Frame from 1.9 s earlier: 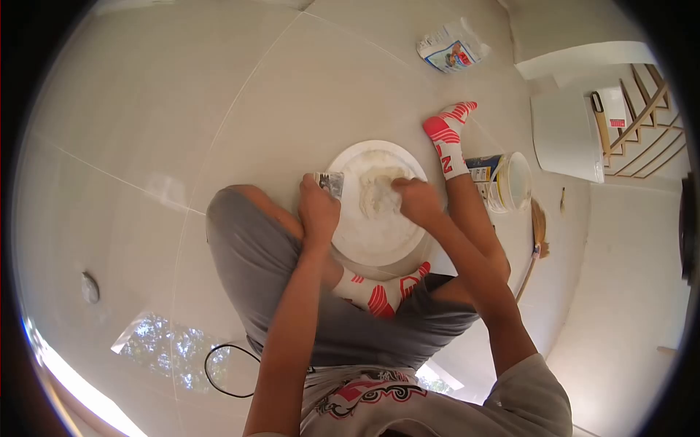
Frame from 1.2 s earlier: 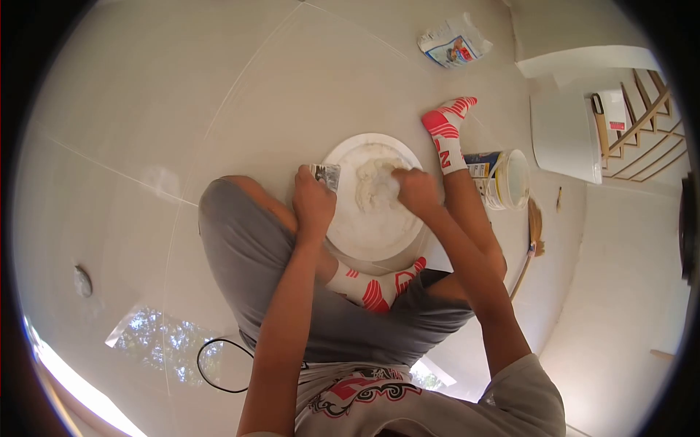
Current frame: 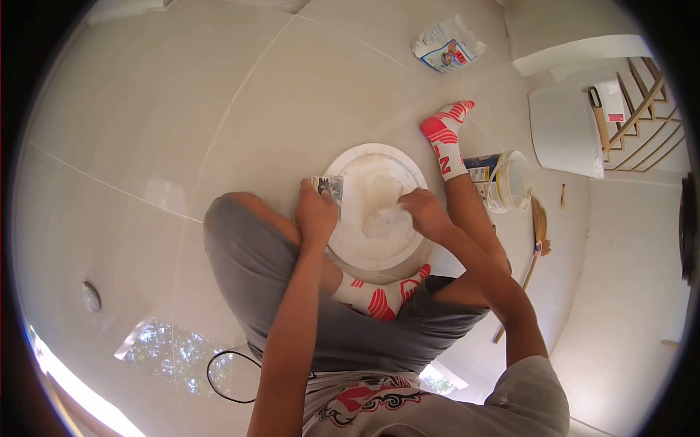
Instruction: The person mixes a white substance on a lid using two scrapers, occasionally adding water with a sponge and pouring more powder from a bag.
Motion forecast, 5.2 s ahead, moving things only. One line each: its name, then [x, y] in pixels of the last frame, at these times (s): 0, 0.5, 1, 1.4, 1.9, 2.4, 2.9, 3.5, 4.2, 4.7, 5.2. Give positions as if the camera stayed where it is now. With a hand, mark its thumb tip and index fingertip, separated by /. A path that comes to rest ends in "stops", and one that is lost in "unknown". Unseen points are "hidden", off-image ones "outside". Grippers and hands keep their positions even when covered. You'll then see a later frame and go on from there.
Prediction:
metal scraper with wooden grip: [330, 190] [331, 191] [360, 195] [399, 234] [399, 228] [334, 186] [338, 184] [344, 183] [342, 164] [326, 188] [326, 188]
yellow plastic scraper: [389, 214] [404, 176] [412, 200] [420, 229] [401, 208] [421, 237] [413, 231] [411, 233] [404, 232] stops
printed plastic bag of powder: [448, 46] [448, 46] [448, 46] [448, 46] [448, 46] [448, 46] [448, 46] [448, 46] [448, 46] [428, 54] [419, 94]
left hand: [326, 192]/[314, 189] [327, 192]/[315, 188] [352, 199]/[347, 191] [393, 247]/[402, 243] [389, 236]/[398, 237] [330, 193]/[315, 175] [329, 193]/[309, 170] [341, 185]/[321, 153] [348, 146]/[339, 127] [339, 138]/[328, 121] [338, 137]/[328, 121]
right hand: [406, 212]/[400, 208] [408, 182]/[409, 175] [414, 203]/[414, 200] [422, 228]/[418, 228] [414, 215]/[413, 209] [425, 241]/[426, 240] [416, 236]/[417, 236] [417, 237]/[421, 243] [433, 35]/[454, 38] [458, 82]/[454, 78] [450, 116]/[457, 108]

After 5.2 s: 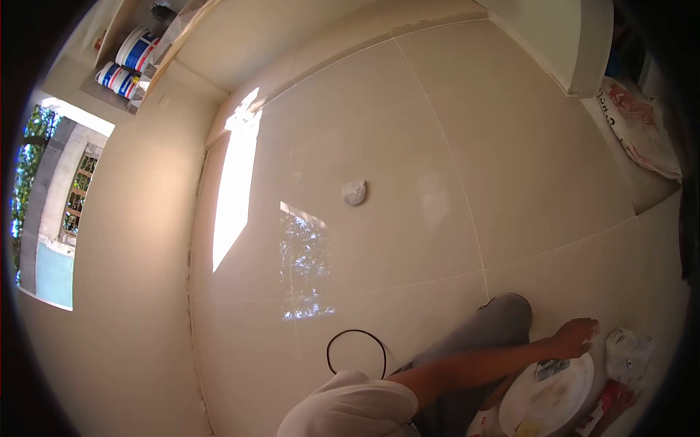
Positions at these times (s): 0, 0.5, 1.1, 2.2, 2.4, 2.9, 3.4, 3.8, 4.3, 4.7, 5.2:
printed plastic bag of powder: [629, 355] [630, 356] [629, 358] [638, 360] [619, 405] outside outside outside outside outside outside
left hand: [586, 345]/[593, 331] [588, 347]/[595, 333] [591, 347]/[598, 333] [586, 358]/[599, 325] [572, 410]/[601, 353] outside outside outside outside outside outside
right hand: [622, 391]/[630, 389] [619, 381]/[631, 368] [623, 368]/[630, 364] [642, 382]/[638, 380] unknown

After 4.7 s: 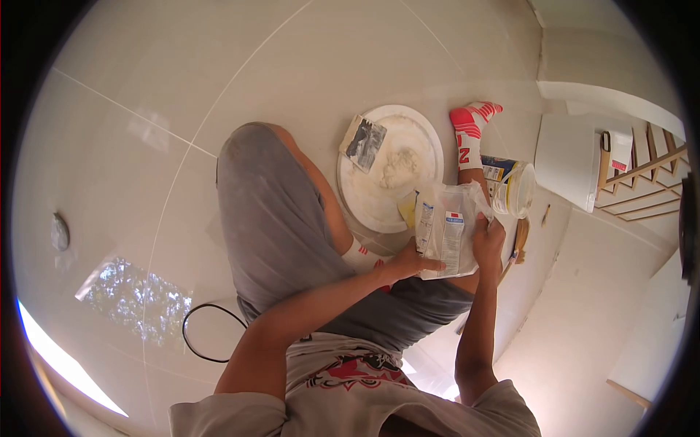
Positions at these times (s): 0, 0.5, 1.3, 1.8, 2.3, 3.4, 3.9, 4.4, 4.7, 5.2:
printed plastic bag of powder: [448, 229] [449, 223] [454, 216] [455, 216] [461, 224] [439, 234] [436, 230] [440, 231] [441, 230] [444, 226]
left hand: [444, 271]/[440, 243] [447, 262]/[443, 232] [448, 256]/[445, 232] [448, 258]/[448, 233] [443, 266]/[444, 240] [420, 264]/[415, 226] [420, 258]/[415, 226] [426, 261]/[421, 237] [427, 260]/[425, 232] [435, 255]/[434, 229]
right hand: [481, 216]/[483, 218] [482, 206]/[483, 203] [484, 203]/[487, 196] [486, 204]/[489, 196] [471, 202]/[474, 193] [471, 231]/[471, 223] [465, 228]/[464, 222] [474, 232]/[476, 228] [473, 230]/[473, 227] [473, 220]/[479, 214]

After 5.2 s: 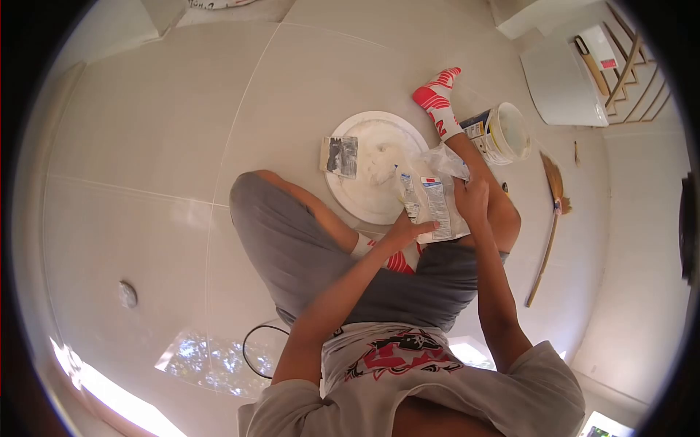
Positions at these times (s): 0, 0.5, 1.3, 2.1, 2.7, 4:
left hand: [435, 224]/[430, 202] [443, 229]/[441, 210] [442, 231]/[442, 215] [443, 221]/[442, 198] [443, 223]/[441, 202] [444, 220]/[444, 195]

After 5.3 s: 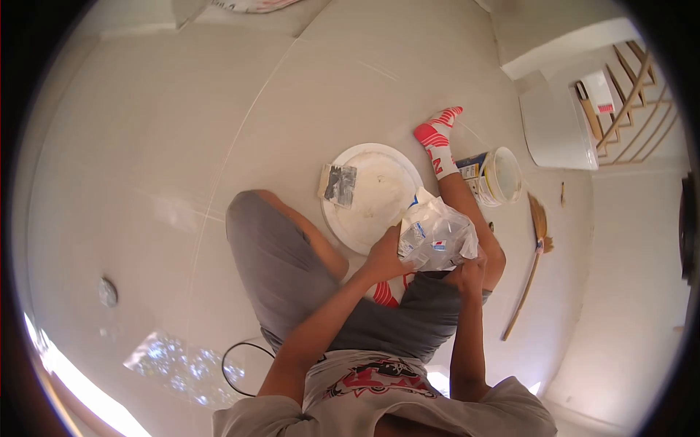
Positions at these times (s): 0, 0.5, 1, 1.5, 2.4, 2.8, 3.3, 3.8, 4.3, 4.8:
yellow plastic scraper: [400, 229] [400, 229] [400, 229] [400, 229] [400, 229] [400, 229] [411, 227] [390, 193] [399, 186] [386, 187]
printed plastic bag of powder: [436, 234] [445, 230] [413, 198] [541, 217] [521, 234] stops
left hand: [413, 267]/[407, 222] [414, 249]/[414, 205] [397, 230]/[388, 185] [513, 246]/[524, 196] [365, 158]/[361, 139] [338, 174]/[316, 158] [339, 180]/[323, 175] [338, 180]/[323, 173] stops
right hand: [461, 246]/[459, 234] [462, 233]/[459, 220] [452, 218]/[452, 210] [562, 239]/[563, 233] [522, 249]/[519, 248] [473, 245]/[479, 241] [410, 233]/[419, 230] [396, 200]/[400, 202] [404, 193]/[408, 193] [400, 198]/[395, 195]

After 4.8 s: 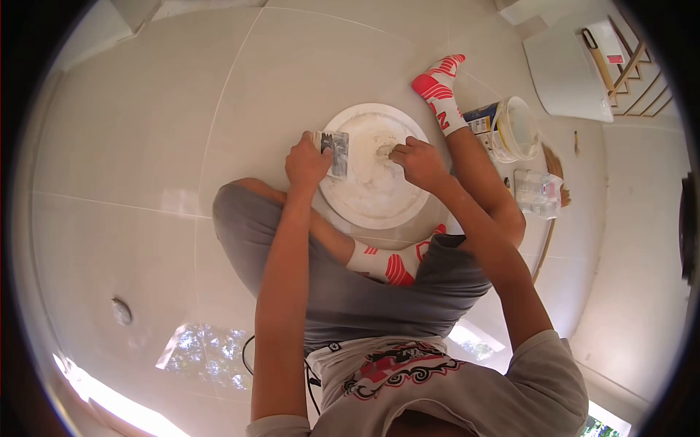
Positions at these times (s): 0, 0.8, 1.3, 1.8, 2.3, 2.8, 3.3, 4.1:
metal scraper with wooden grip: [334, 153] [333, 153] [334, 153] [334, 152] [333, 152] [334, 152] [334, 153] [346, 147]
yellow plastic scraper: [387, 152] [407, 173] [413, 156] [391, 161] [398, 154] [398, 151] [398, 133] [414, 148]
right hand: [404, 163]/[398, 160] [415, 179]/[411, 177] [415, 166]/[420, 165] [411, 166]/[404, 161] [404, 161]/[409, 161] [397, 159]/[404, 157] [404, 138]/[407, 135] [417, 156]/[418, 156]

